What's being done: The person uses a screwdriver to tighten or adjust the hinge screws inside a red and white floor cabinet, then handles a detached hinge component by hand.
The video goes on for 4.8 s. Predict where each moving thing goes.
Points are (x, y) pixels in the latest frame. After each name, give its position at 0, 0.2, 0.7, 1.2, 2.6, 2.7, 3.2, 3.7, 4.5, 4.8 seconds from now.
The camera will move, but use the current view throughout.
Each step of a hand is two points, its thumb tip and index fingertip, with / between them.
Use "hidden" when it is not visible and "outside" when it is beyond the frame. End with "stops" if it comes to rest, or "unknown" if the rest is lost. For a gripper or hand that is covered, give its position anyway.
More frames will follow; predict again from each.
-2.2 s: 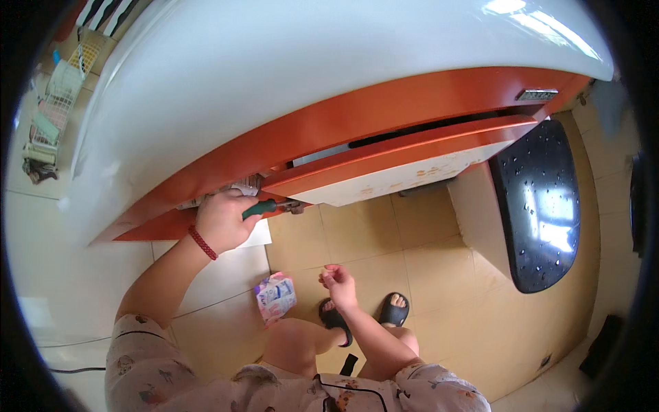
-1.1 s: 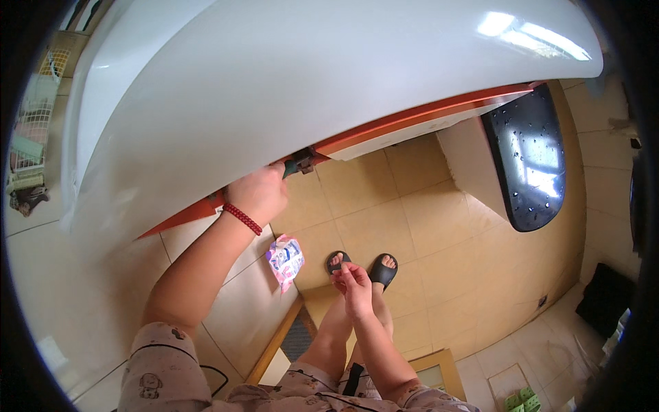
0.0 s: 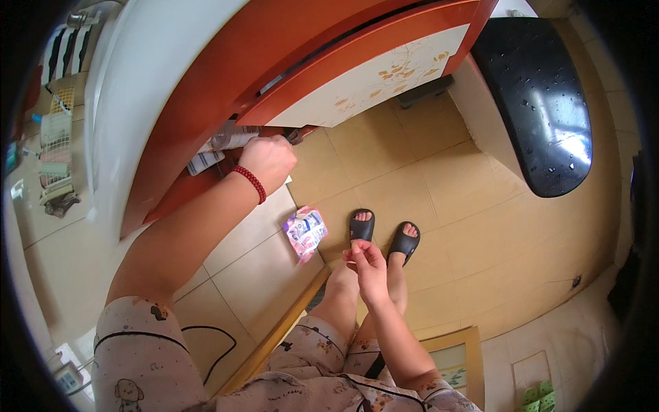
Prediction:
green-handled screwdriver: (290, 137) (274, 145) (253, 159) (255, 177) (274, 140) (270, 142) (258, 144) hidden hidden hidden
left hand: (275, 159)/(272, 159) (269, 155)/(258, 158) (247, 168)/(249, 182) (246, 188)/(252, 197) (257, 141)/(270, 131) (259, 142)/(272, 128) (262, 141)/(255, 132) (276, 129)/(267, 116) (275, 128)/(262, 109) (270, 130)/(254, 122)
right hand: (355, 248)/(352, 246) (329, 240)/(325, 237) (294, 167)/(307, 167) (296, 141)/(307, 146) (277, 136)/(275, 126) (273, 139)/(273, 128) (278, 136)/(275, 127) (275, 136)/(275, 122) (275, 130)/(277, 116) (271, 132)/(272, 118)

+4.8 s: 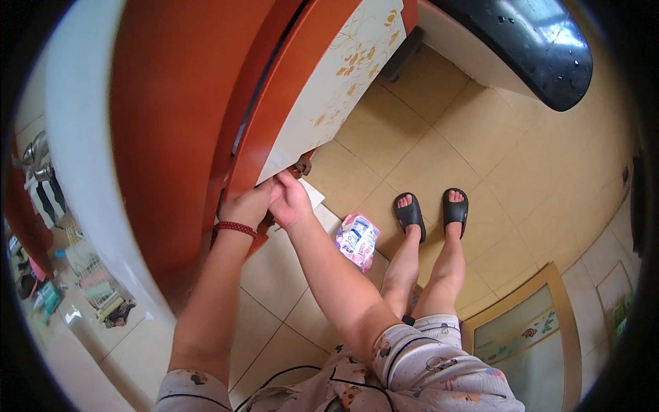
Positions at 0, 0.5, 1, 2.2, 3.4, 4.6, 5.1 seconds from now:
left hand: (272, 171)/(255, 169) (261, 194)/(247, 178) (252, 178)/(246, 176) (272, 189)/(262, 175) (264, 172)/(253, 162) (251, 194)/(246, 187) (261, 199)/(255, 184)
right hand: (275, 170)/(270, 156) (269, 169)/(265, 158) (271, 175)/(266, 163) (277, 171)/(272, 166) (275, 174)/(270, 160) (261, 171)/(260, 163) (269, 179)/(262, 168)

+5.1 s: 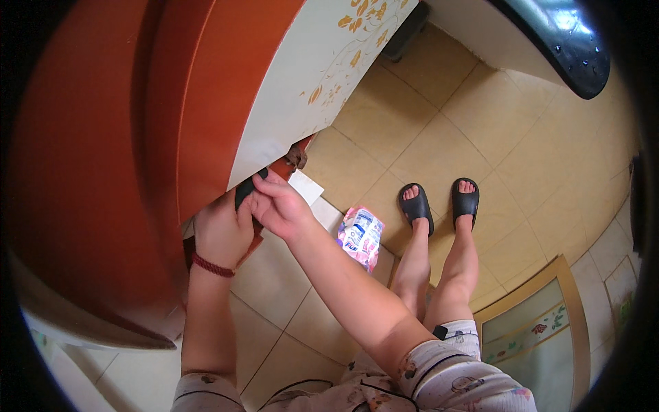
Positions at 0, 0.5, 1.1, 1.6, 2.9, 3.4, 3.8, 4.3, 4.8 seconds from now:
green-handled screwdriver: (253, 180) (268, 182) (259, 180) (254, 180) (254, 176) (246, 176) (253, 178) (253, 177) (255, 172)
left hand: (250, 202)/(242, 185) (255, 189)/(251, 194) (259, 196)/(250, 179) (246, 177)/(243, 178) (259, 193)/(242, 179) (220, 169)/(218, 166) (248, 197)/(231, 187) (245, 192)/(226, 172) (235, 179)/(219, 174)
right hand: (258, 177)/(251, 164) (265, 172)/(262, 160) (264, 171)/(261, 164) (258, 169)/(254, 161) (258, 165)/(257, 167) (252, 171)/(246, 160) (255, 169)/(249, 163) (250, 171)/(245, 168) (263, 164)/(251, 162)

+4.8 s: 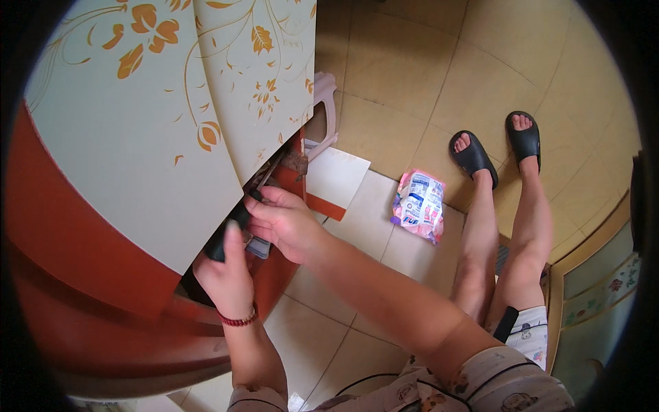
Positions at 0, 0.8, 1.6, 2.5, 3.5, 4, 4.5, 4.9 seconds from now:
green-handled screwdriver: (247, 204) (250, 223) (249, 206) (250, 209) (257, 210) (257, 207) (254, 211) (251, 203)
left hand: (224, 224)/(214, 220) (236, 260)/(234, 255) (239, 241)/(223, 225) (241, 229)/(223, 213) (254, 229)/(246, 223) (255, 229)/(239, 220) (235, 211)/(243, 219) (253, 223)/(231, 210)
right hand: (251, 193)/(243, 192) (249, 226)/(245, 221) (253, 202)/(239, 191) (247, 193)/(247, 189) (258, 204)/(250, 201) (250, 198)/(251, 197) (252, 198)/(245, 197) (249, 193)/(252, 193)

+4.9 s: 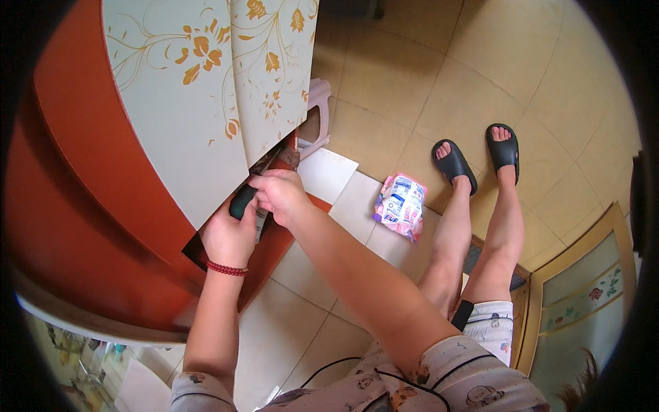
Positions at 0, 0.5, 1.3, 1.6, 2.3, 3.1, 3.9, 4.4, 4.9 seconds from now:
green-handled screwdriver: (251, 186) (258, 195) (254, 214) (276, 238) (287, 243) hidden (282, 195) hidden hidden
left hand: (252, 202)/(234, 191) (244, 199)/(249, 204) (237, 232)/(243, 232) (258, 259)/(265, 260) (276, 266)/(284, 264) (302, 235)/(300, 233) (280, 219)/(271, 212) (263, 205)/(260, 196) (258, 204)/(248, 197)
right hand: (250, 178)/(252, 179) (257, 189)/(257, 184) (295, 170)/(315, 161) (291, 159)/(309, 152) (310, 152)/(315, 152) (315, 144)/(322, 145) (292, 173)/(291, 176) (289, 166)/(284, 164) (289, 160)/(279, 158)

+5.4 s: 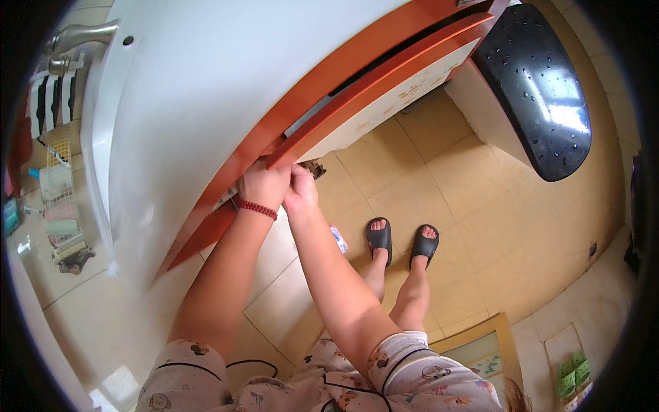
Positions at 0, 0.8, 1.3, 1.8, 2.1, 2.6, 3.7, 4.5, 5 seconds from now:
left hand: (286, 163)/(278, 160) (283, 171)/(275, 162) (271, 165)/(263, 169) (289, 180)/(285, 179) (297, 168)/(294, 167) (278, 172)/(280, 167) (348, 282)/(351, 282) (370, 285)/(375, 285) (379, 293)/(386, 293)
right hand: (287, 163)/(280, 156) (283, 165)/(281, 155) (277, 172)/(275, 162) (291, 166)/(285, 162) (316, 180)/(319, 169) (287, 181)/(290, 169) (290, 155)/(283, 153) (283, 167)/(278, 158) (292, 158)/(284, 144)

